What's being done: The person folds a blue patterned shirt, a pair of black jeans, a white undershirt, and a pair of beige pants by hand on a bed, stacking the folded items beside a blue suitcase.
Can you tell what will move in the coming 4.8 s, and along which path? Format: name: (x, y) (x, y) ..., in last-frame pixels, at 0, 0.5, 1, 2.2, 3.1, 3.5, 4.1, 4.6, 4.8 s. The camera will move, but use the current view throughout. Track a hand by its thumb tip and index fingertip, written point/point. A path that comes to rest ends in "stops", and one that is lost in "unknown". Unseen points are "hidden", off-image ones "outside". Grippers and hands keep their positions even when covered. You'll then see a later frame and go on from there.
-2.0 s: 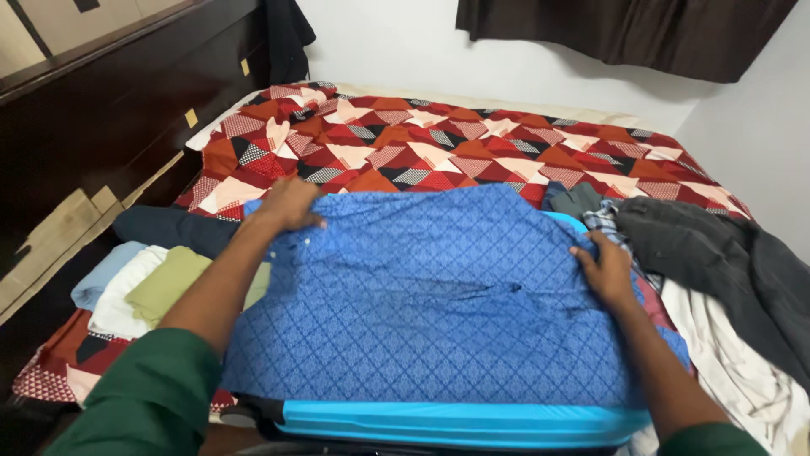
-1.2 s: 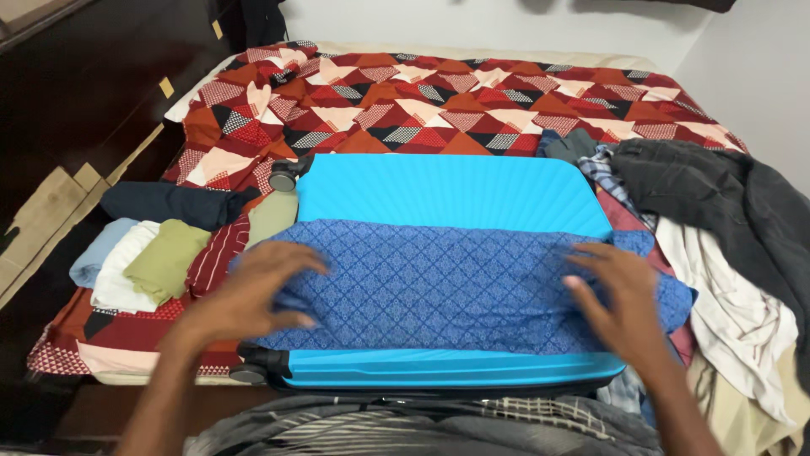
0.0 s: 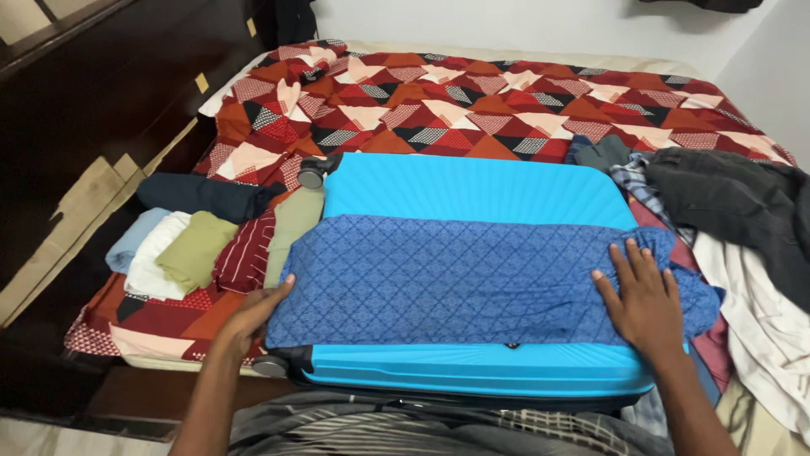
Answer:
blue patterned shirt: (475, 281) (477, 259) (496, 259) (525, 264) (545, 268) stops
left hand: (293, 280)/(290, 299) (319, 246)/(291, 242) (249, 235)/(305, 228) (355, 229)/(366, 202) (398, 244)/(386, 211) (438, 245)/(418, 217) (437, 264)/(430, 222) (445, 264)/(422, 219) (426, 252)/(418, 224)
right hand: (597, 282)/(616, 247) (630, 250)/(650, 221) (397, 207)/(358, 196) (434, 236)/(391, 214) (443, 246)/(403, 230) (422, 308)/(432, 283) (459, 215)/(428, 203) (526, 242)/(458, 213) (519, 238)/(450, 210)

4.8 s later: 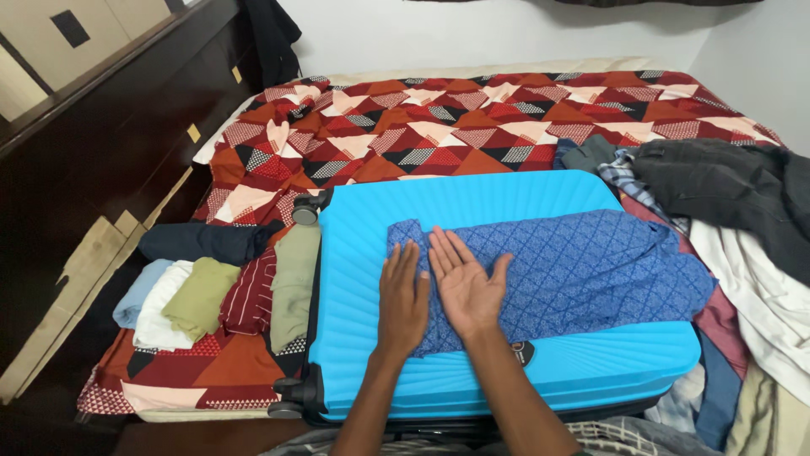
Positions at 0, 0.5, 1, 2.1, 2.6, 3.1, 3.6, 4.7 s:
blue patterned shirt: (551, 276) (555, 280) (554, 284) (560, 280) (555, 281) (560, 286) (569, 282) (564, 292)
left hand: (424, 275)/(414, 247) (416, 281)/(402, 246) (400, 280)/(392, 250) (450, 268)/(437, 245) (405, 291)/(406, 259) (437, 273)/(428, 247) (468, 282)/(455, 244) (458, 281)/(453, 251)
right hand: (515, 251)/(444, 230) (472, 252)/(432, 236) (473, 256)/(429, 247) (504, 255)/(455, 240) (493, 263)/(450, 249) (493, 272)/(439, 259) (517, 270)/(481, 245) (514, 268)/(466, 250)

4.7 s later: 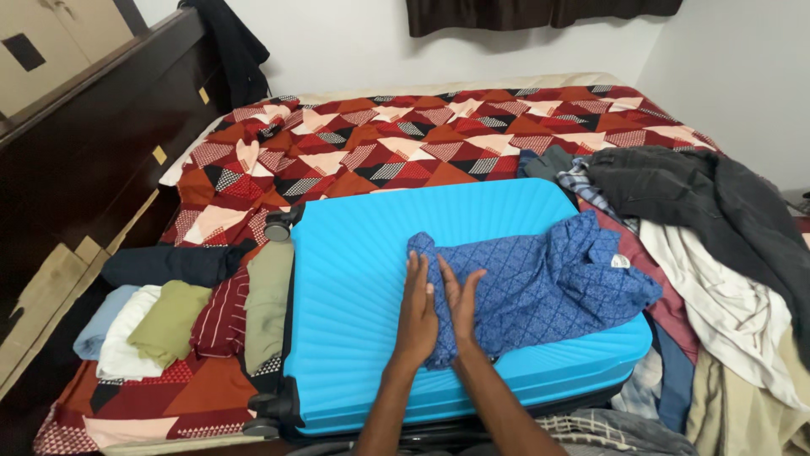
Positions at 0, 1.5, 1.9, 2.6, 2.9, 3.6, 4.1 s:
blue patterned shirt: (529, 289) (482, 294) (482, 292) (486, 290) (504, 284) (529, 269) (521, 259)
left hand: (430, 285)/(424, 256) (394, 285)/(389, 259) (423, 293)/(417, 259) (395, 320)/(396, 284) (455, 294)/(445, 261) (476, 295)/(477, 270) (448, 302)/(451, 293)
right hand: (482, 269)/(437, 255) (455, 281)/(412, 274) (458, 294)/(440, 281) (445, 307)/(441, 275) (501, 291)/(478, 278) (500, 309)/(522, 274) (498, 299)/(521, 269)

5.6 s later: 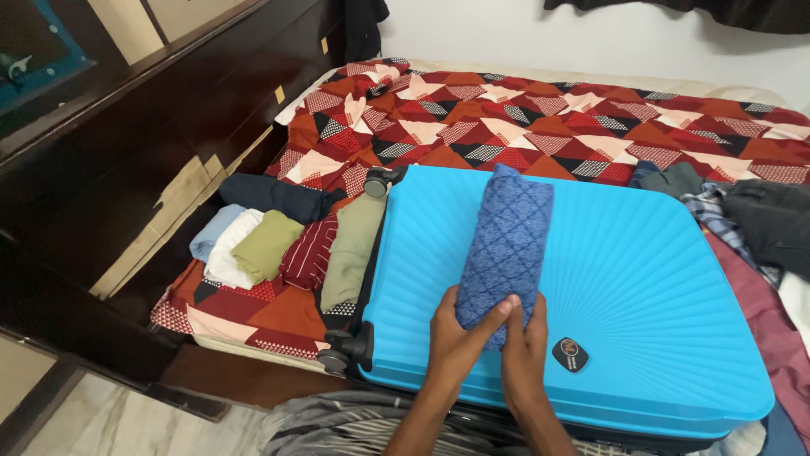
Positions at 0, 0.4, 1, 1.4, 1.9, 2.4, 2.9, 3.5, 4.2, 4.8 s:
blue patterned shirt: (505, 253) (464, 239) (302, 177) (343, 191) (346, 175) (349, 196) (347, 189) (347, 200) stops
black jeans: (769, 222) (769, 222) (769, 222) (769, 222) (769, 222) (769, 222) (769, 222) (769, 222) outside outside
left hand: (507, 303)/(484, 288) (460, 295)/(438, 270) (312, 205)/(291, 201) (340, 211)/(317, 188) (346, 190)/(331, 189) (347, 198)/(317, 211) (359, 214)/(350, 205) (508, 325)/(488, 284) (501, 331)/(484, 296) (507, 324)/(490, 287)
right hand: (515, 301)/(509, 286) (503, 288)/(496, 271) (510, 281)/(531, 251) (511, 283)/(529, 249) (506, 282)/(525, 249) (505, 280)/(524, 248) (506, 279)/(528, 248) (510, 280)/(525, 255) outside outside

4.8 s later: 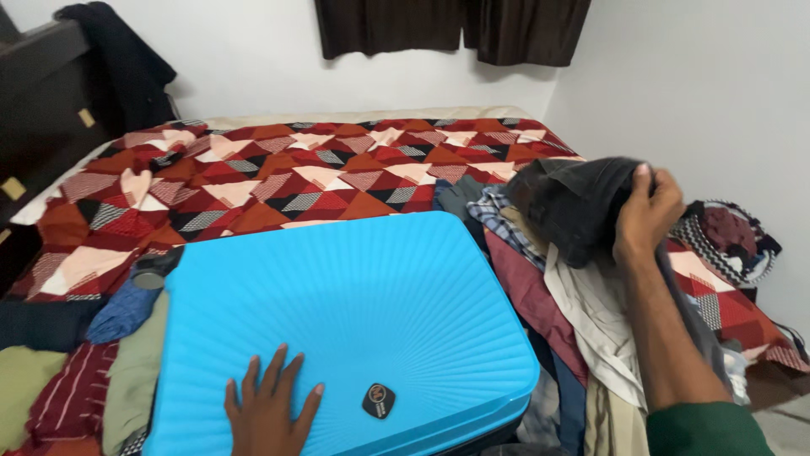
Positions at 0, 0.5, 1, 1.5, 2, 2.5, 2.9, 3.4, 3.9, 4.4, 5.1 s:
black jeans: (595, 209) (410, 297) (348, 332) (196, 376) outside (254, 325) (283, 318) (426, 317) (425, 351) (415, 360) (433, 342)
left hand: (318, 389)/(296, 354) (272, 427)/(340, 388) (161, 409)/(191, 387) outside outside (350, 391)/(372, 342) (293, 385)/(273, 348) (187, 409)/(144, 376) (125, 430)/(115, 378) (16, 400)/(27, 364) (132, 369)/(142, 365)
right hand: (644, 166)/(645, 188) (227, 325)/(219, 315) outside/(237, 427) (351, 370)/(361, 324) (48, 295)/(51, 273) (402, 269)/(397, 279) (471, 274)/(471, 267) (611, 308)/(619, 305) (530, 291)/(533, 279) (410, 257)/(416, 247) (444, 273)/(446, 241)

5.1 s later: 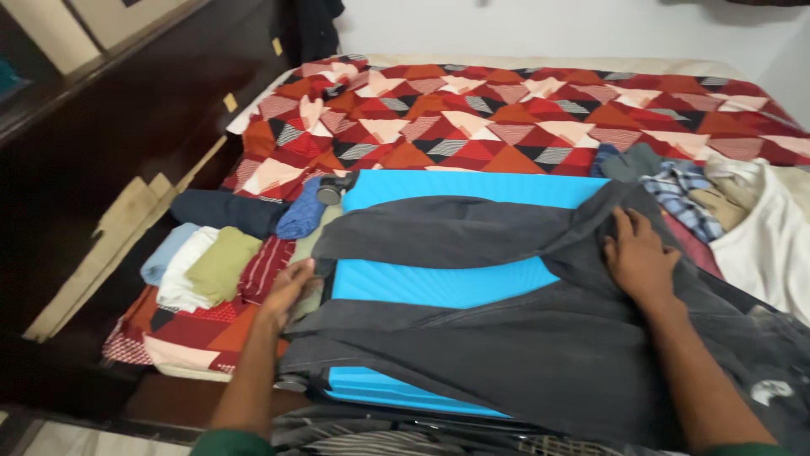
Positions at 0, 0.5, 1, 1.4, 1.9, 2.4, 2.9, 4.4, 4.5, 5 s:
black jeans: (570, 310) (573, 308) (565, 303) (570, 307) (580, 313) (586, 316) (579, 308) (580, 323) stops
left hand: (311, 265)/(315, 265) (251, 231)/(245, 219) (242, 191)/(236, 190) (210, 163)/(222, 157) (399, 143)/(402, 138) (438, 227)/(428, 207) (414, 279)/(401, 248) (300, 346)/(309, 321) (302, 342)/(308, 323) (220, 319)/(229, 318)
right hand: (606, 244)/(617, 210) (607, 246)/(607, 218) (581, 249)/(595, 214) (567, 282)/(580, 232) (567, 276)/(583, 230) (579, 250)/(583, 227) (535, 198)/(556, 196) (490, 294)/(499, 292) (493, 281)/(503, 284) (482, 281)/(494, 285)

